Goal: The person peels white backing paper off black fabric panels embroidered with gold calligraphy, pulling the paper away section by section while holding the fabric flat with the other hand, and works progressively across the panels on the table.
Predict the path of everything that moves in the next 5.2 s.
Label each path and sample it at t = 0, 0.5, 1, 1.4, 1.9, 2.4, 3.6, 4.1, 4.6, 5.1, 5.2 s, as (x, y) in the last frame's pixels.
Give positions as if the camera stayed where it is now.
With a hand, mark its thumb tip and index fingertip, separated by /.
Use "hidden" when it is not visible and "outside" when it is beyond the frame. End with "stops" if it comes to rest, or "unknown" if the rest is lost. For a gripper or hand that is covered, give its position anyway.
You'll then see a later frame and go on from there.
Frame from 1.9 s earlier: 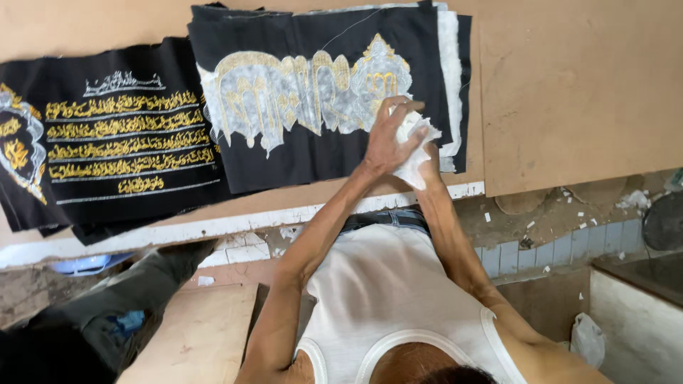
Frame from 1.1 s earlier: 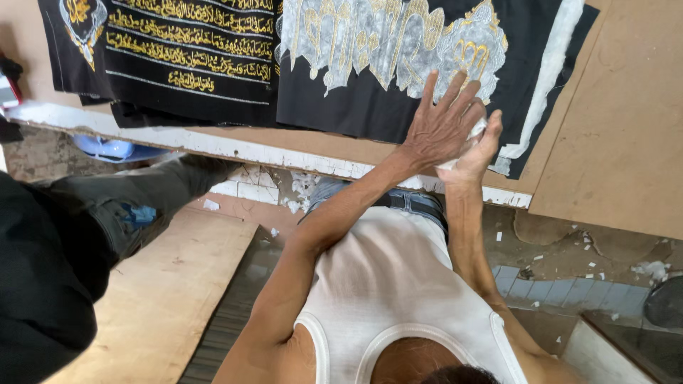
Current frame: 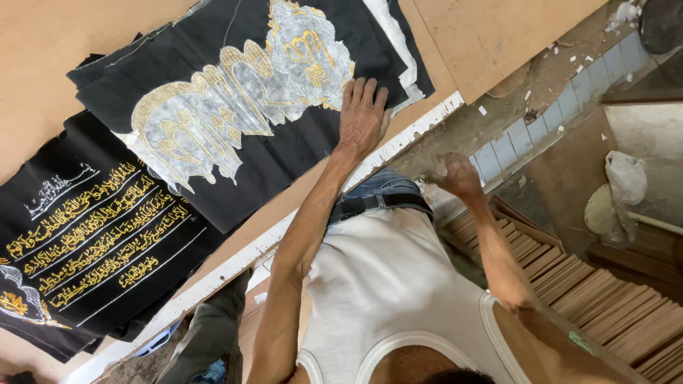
black panel with large gold calligraphy: (243, 105) (209, 100) (84, 241) stops
white backing paper: hidden (353, 83) (353, 83) (353, 83) (358, 90) (356, 89) (346, 95) (350, 103) (365, 66) stops
left hand: (388, 113)/(383, 91) (164, 152)/(164, 158) (53, 383)/outside (277, 169)/(259, 137) (280, 168)/(263, 122) (287, 153)/(260, 128) (287, 162)/(258, 132) (311, 142)/(283, 110) (313, 146)/(285, 111) (337, 125)/(312, 89) (335, 127)/(312, 91)
right hand: (426, 177)/(433, 157) (385, 83)/(386, 71) (320, 134)/(319, 125) (287, 166)/(275, 144) (295, 166)/(277, 140) (288, 160)/(279, 141) (329, 99)/(337, 109) (311, 139)/(315, 128) (372, 68)/(376, 65) (351, 105)/(358, 101) (352, 98)/(359, 97)

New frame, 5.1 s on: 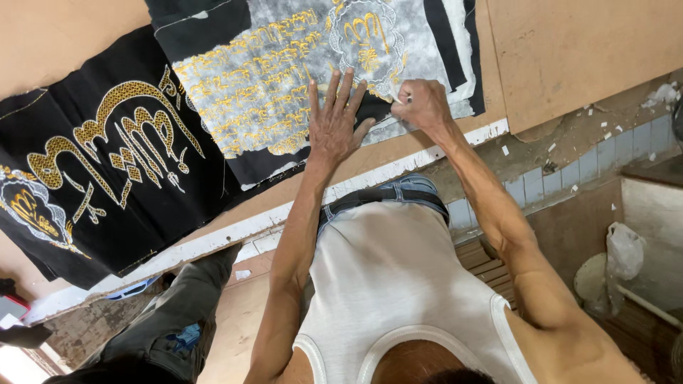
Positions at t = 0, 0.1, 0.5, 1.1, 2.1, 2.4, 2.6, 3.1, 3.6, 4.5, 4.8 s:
white backing paper: (418, 69) (420, 69) (464, 34) (441, 31) outside (360, 28) (329, 53) (226, 35) (226, 30) (423, 87) (415, 1)
left hand: (377, 121)/(364, 80) (374, 122)/(363, 82) (374, 128)/(364, 83) (410, 89)/(389, 41) (428, 102)/(409, 53) (416, 88)/(371, 34) (352, 78)/(341, 53) (252, 39)/(236, 22) (255, 38)/(237, 22) (439, 78)/(442, 62) (357, 9)/outside
right hand: (394, 107)/(403, 104) (397, 100)/(404, 101) (489, 46)/(491, 31) (421, 52)/(428, 16) outside unknown

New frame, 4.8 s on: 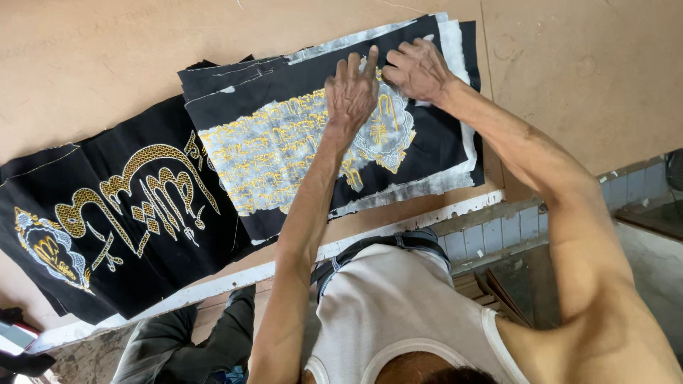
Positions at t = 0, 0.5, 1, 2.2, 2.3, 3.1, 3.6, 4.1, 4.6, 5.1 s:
black panel with gold verses and medallion: (320, 139) (320, 139) (320, 139) (320, 139) (320, 139) (316, 137) hidden hidden hidden (105, 217)
black panel with gold verses and medallion: hidden hidden hidden hidden hidden hidden (209, 132) (137, 188) (126, 198) (177, 187)
white backing paper: (425, 69) (431, 161) (410, 121) (455, 216) (458, 220) hidden hidden hidden hidden hidden
left hand: (371, 73)/(370, 46) (374, 82)/(373, 60) (385, 101)/(384, 72) (447, 221)/(460, 201) (446, 222)/(455, 208) (442, 149)/(440, 139) (73, 220)/(75, 225) (3, 291)/(2, 293) (19, 269)/(14, 269) (123, 209)/(114, 206)
right hand: (396, 74)/(396, 76) (433, 153)/(429, 145) (408, 92)/(408, 93) (465, 196)/(456, 186) (471, 200)/(465, 196) (459, 213)/(462, 205) (429, 142)/(432, 129) (442, 138)/(444, 127) (436, 139)/(441, 124) (335, 139)/(331, 122)

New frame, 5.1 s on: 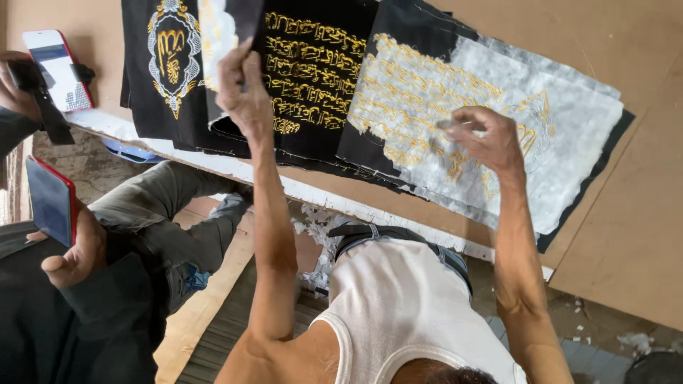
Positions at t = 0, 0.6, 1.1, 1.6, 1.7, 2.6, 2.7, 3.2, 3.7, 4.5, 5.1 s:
black panel with gold verses and medallion: (226, 53) (267, 63) (271, 63) (273, 64) (225, 59) (252, 64) stops
black panel with gold verses and medallion: (299, 75) (335, 72) (335, 78) (323, 62) (352, 70) (446, 119) stops
white backing paper: hidden hidden hidden (301, 71) (323, 72) (530, 174) (530, 174) (544, 135) (569, 113) (522, 172) (531, 175)
left hand: (248, 57)/(244, 49) (304, 87)/(305, 83) (292, 88)/(294, 100) (235, 79)/(233, 83) (162, 73)/(164, 73) (421, 115)/(421, 63) (433, 118)/(433, 48) (437, 138)/(441, 49) (433, 137)/(441, 53) (491, 174)/(530, 93) (531, 152)/(536, 95)
right hand: (449, 132)/(454, 117) (325, 62)/(321, 57) (318, 68)/(316, 70) (343, 72)/(355, 82) (397, 79)/(407, 89) (532, 155)/(536, 149) (504, 114)/(498, 103) (437, 80)/(462, 79) (562, 124)/(588, 132) (503, 160)/(513, 174) (489, 172)/(518, 165)

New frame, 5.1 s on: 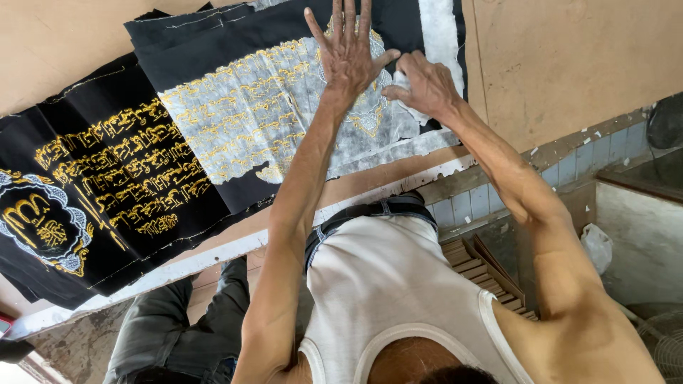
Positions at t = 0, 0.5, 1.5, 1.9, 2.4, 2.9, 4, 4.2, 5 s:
white backing paper: (406, 87) (394, 190) (411, 95) (408, 103) (399, 98) (399, 96) (354, 112) (353, 111) (341, 184)
right hand: (383, 97)/(402, 71) (375, 174)/(373, 171) (412, 33)/(413, 31) (398, 58)/(397, 52) (397, 63)/(396, 61) (400, 64)/(398, 61) (353, 99)/(354, 97) (354, 99)/(355, 97) (335, 142)/(333, 130)

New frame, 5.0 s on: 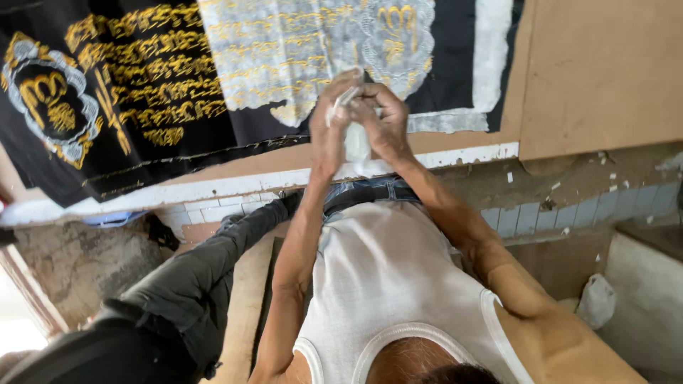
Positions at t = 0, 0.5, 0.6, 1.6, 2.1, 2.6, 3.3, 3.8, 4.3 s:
black panel with gold verses and medallion: (331, 48) (298, 46) (298, 46) (311, 54) (233, 43) (108, 92) stops
white backing paper: (357, 126) (374, 78) (375, 78) (425, 22) outside hidden hidden hidden hidden
white backing paper: hidden hidden hidden hidden (382, 54) (382, 54) (390, 73) (426, 69) (403, 70)
left hand: (344, 113)/(339, 84) (375, 51)/(370, 56) (372, 51)/(368, 51) (432, 5)/outside outside unknown
right hand: (359, 102)/(361, 90) (408, 82)/(412, 58) (414, 77)/(449, 43) outside outside outside outside (494, 28)/(482, 10) outside

